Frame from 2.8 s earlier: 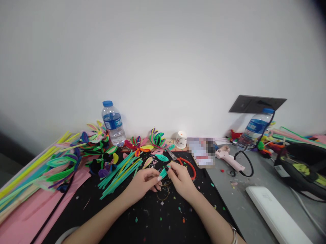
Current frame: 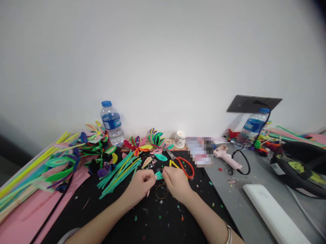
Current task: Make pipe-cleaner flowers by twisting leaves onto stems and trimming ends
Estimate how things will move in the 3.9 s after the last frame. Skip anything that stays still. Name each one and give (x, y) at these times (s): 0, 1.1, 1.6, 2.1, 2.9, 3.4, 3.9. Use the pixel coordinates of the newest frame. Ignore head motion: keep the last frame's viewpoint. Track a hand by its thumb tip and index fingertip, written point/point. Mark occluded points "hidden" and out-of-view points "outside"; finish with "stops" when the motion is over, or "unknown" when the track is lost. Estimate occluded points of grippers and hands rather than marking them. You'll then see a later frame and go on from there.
teal pipe-cleaner leaf: (159, 175) (154, 158) stops
pair of teal pipe cleaners: hidden hidden (147, 163) (160, 169) (146, 197) (147, 210) (144, 206)
left hand: (160, 176)/(148, 187) (134, 165)/(133, 167) (149, 169)/(153, 165) (156, 176)/(159, 169) (160, 178)/(158, 182) (163, 185)/(158, 191) (163, 185)/(159, 197)
right hand: (162, 170)/(164, 179) (167, 162)/(163, 162) (163, 166)/(164, 171) (163, 167)/(165, 175) (161, 172)/(162, 176) (160, 176)/(162, 183) (160, 175)/(164, 184)

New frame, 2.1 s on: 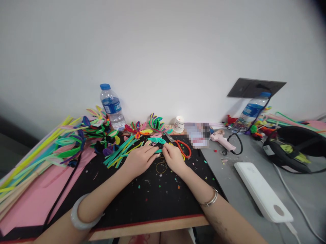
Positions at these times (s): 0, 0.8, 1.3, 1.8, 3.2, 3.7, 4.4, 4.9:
pair of teal pipe cleaners: (159, 149) (147, 170) (148, 180) (146, 177) (144, 175) (145, 174) (150, 164) (154, 157)
left hand: (156, 154)/(159, 149) (160, 156)/(158, 160) (162, 161)/(158, 166) (162, 162)/(159, 171) (163, 162)/(160, 170) (161, 162)/(159, 170) (155, 146)/(156, 150) (145, 138)/(145, 142)
right hand: (163, 148)/(165, 154) (160, 151)/(161, 155) (159, 154)/(162, 160) (160, 154)/(163, 161) (160, 154)/(165, 162) (159, 152)/(164, 159) (154, 162)/(155, 162) (165, 147)/(165, 145)

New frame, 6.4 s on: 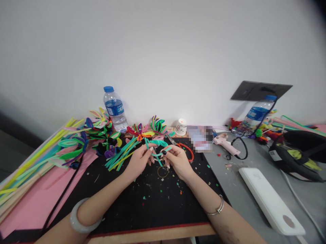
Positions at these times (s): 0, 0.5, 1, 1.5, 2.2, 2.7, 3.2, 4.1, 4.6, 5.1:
pair of teal pipe cleaners: (157, 156) (158, 155) (159, 157) (160, 156) (159, 154) (159, 154) (157, 151) (154, 151) (153, 145) (153, 145)
left hand: (155, 148)/(158, 145) (156, 157)/(157, 164) (155, 158)/(156, 163) (159, 156)/(161, 150) (158, 156)/(161, 147) (157, 153)/(159, 149) (157, 150)/(158, 146) (141, 139)/(148, 137) (138, 138)/(146, 138) (141, 139)/(146, 135)
right hand: (164, 152)/(164, 152) (160, 158)/(163, 152) (162, 155)/(161, 154) (166, 149)/(168, 153) (167, 148)/(169, 150) (168, 148)/(169, 151) (164, 150)/(167, 154) (161, 161)/(161, 159) (167, 152)/(160, 150) (169, 150)/(163, 149)

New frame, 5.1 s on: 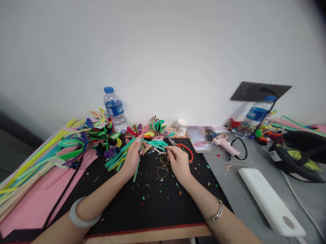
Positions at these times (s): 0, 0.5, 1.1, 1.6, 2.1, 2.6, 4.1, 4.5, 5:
pair of teal pipe cleaners: (152, 145) (151, 143) (151, 143) (150, 146) (151, 147) (155, 155) (160, 159) (162, 156) (163, 156)
left hand: (141, 139)/(146, 135) (134, 138)/(138, 132) (134, 136)/(146, 134) (146, 141)/(155, 141) (152, 146)/(155, 155) (156, 154)/(154, 165) (158, 163)/(155, 170) (160, 163)/(160, 161) (159, 161)/(157, 163)
right hand: (169, 151)/(163, 149) (173, 149)/(167, 146) (173, 148)/(168, 146) (166, 153)/(161, 151) (165, 152)/(163, 148) (165, 151)/(166, 153) (164, 152)/(166, 152) (168, 149)/(170, 149) (168, 148)/(170, 149)

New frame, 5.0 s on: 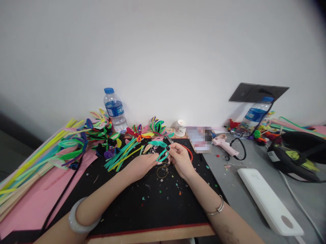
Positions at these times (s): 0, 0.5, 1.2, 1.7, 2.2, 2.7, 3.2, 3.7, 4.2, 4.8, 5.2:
pair of teal pipe cleaners: (162, 157) (163, 155) (162, 152) (163, 154) (164, 156) (163, 152) (163, 155) (163, 155) (163, 168) (164, 164) (160, 169)
left hand: (159, 162)/(157, 164) (157, 160)/(154, 164) (154, 154)/(158, 158) (155, 154)/(158, 159) (156, 153)/(155, 162) (156, 150)/(155, 160) (158, 154)/(157, 163) (158, 152)/(155, 160) (159, 160)/(154, 168) (159, 164)/(153, 172) (159, 171)/(154, 179)
right hand: (168, 148)/(170, 149) (168, 148)/(170, 150) (169, 146)/(172, 151) (168, 152)/(168, 155) (169, 158)/(166, 156) (165, 153)/(163, 156) (163, 155)/(161, 157) (163, 155)/(162, 155) (158, 165)/(161, 162) (158, 166)/(160, 163) (157, 174)/(160, 171)

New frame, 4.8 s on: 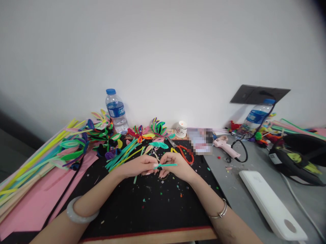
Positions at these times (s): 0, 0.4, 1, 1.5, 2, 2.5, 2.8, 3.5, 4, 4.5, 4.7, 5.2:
pair of teal pipe cleaners: (165, 165) (162, 170) (163, 162) (166, 164) (164, 161) (161, 165) (162, 157) (163, 155) (157, 155) (158, 156) (158, 158) (162, 166)
left hand: (160, 165)/(154, 173) (160, 172)/(155, 181) (160, 168)/(157, 174) (161, 164)/(158, 172) (160, 160)/(157, 168) (160, 160)/(156, 169) (160, 162)/(157, 170) (161, 158)/(160, 166) (158, 154)/(159, 152) (156, 154)/(159, 150) (156, 151)/(158, 154) (162, 160)/(164, 157)
right hand: (159, 167)/(161, 164) (158, 175)/(161, 172) (159, 166)/(162, 168) (160, 160)/(164, 166) (165, 153)/(167, 161) (162, 161)/(160, 163) (162, 161)/(165, 166) (168, 152)/(167, 157) (160, 160)/(163, 158) (163, 156)/(164, 157) (163, 156)/(164, 157) (167, 153)/(166, 152)

